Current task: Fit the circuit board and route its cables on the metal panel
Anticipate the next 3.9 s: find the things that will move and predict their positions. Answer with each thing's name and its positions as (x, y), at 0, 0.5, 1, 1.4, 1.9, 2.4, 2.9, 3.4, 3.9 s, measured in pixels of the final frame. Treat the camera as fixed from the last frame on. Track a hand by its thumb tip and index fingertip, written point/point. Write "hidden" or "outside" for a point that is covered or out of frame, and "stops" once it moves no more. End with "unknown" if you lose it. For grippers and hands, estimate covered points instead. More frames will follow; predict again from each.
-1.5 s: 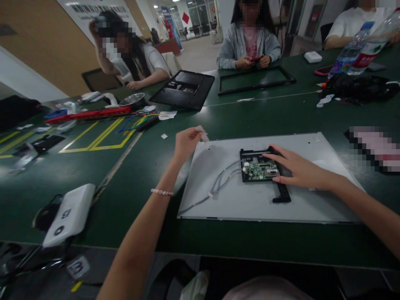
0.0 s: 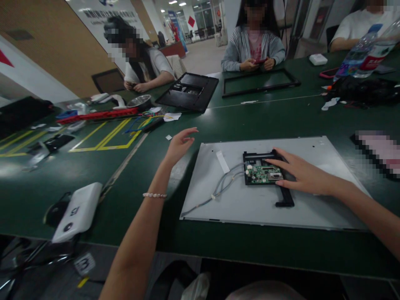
small white tape piece: (169, 137) (169, 137) (172, 136) (185, 136) (207, 135) (237, 133) (242, 140) (247, 146) (251, 151)
left hand: (195, 140)/(199, 132) (194, 138)/(192, 131) (177, 137)/(173, 135) (172, 137)/(172, 136) (171, 139)/(171, 138) (232, 137)/(234, 137) (251, 153)/(250, 155) (252, 154)/(251, 156) (232, 143)/(236, 141)

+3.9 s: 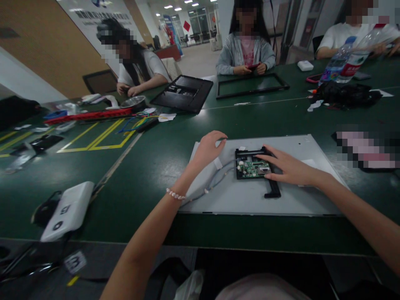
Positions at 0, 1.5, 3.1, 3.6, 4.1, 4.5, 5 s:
long white tape strip: (218, 163) (220, 173) (222, 180) (220, 175) stops
left hand: (224, 141)/(228, 140) (214, 165)/(213, 166) (224, 182)/(221, 173) (227, 173)/(222, 172) (215, 148)/(213, 153) (210, 149)/(202, 148) (212, 150)/(207, 151)
right hand: (267, 176)/(258, 156) (268, 177)/(258, 157) (270, 177)/(259, 156) (292, 155)/(290, 138) (293, 153)/(292, 137) (296, 147)/(298, 132) (293, 147)/(295, 132)

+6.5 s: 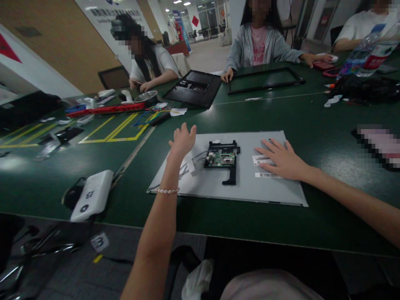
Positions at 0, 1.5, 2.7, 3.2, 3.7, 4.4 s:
long white tape strip: (190, 164) (190, 164) (148, 151) (160, 137) (171, 126) (176, 123)
gray metal panel: (230, 167) (190, 165) (187, 164) stops
circuit board in black bracket with cables: (221, 157) (181, 152) (175, 147) stops
left hand: (195, 127)/(186, 124) (193, 156)/(187, 146) (145, 153)/(148, 146) unknown
right hand: (261, 165)/(256, 149) (216, 159)/(215, 149) stops

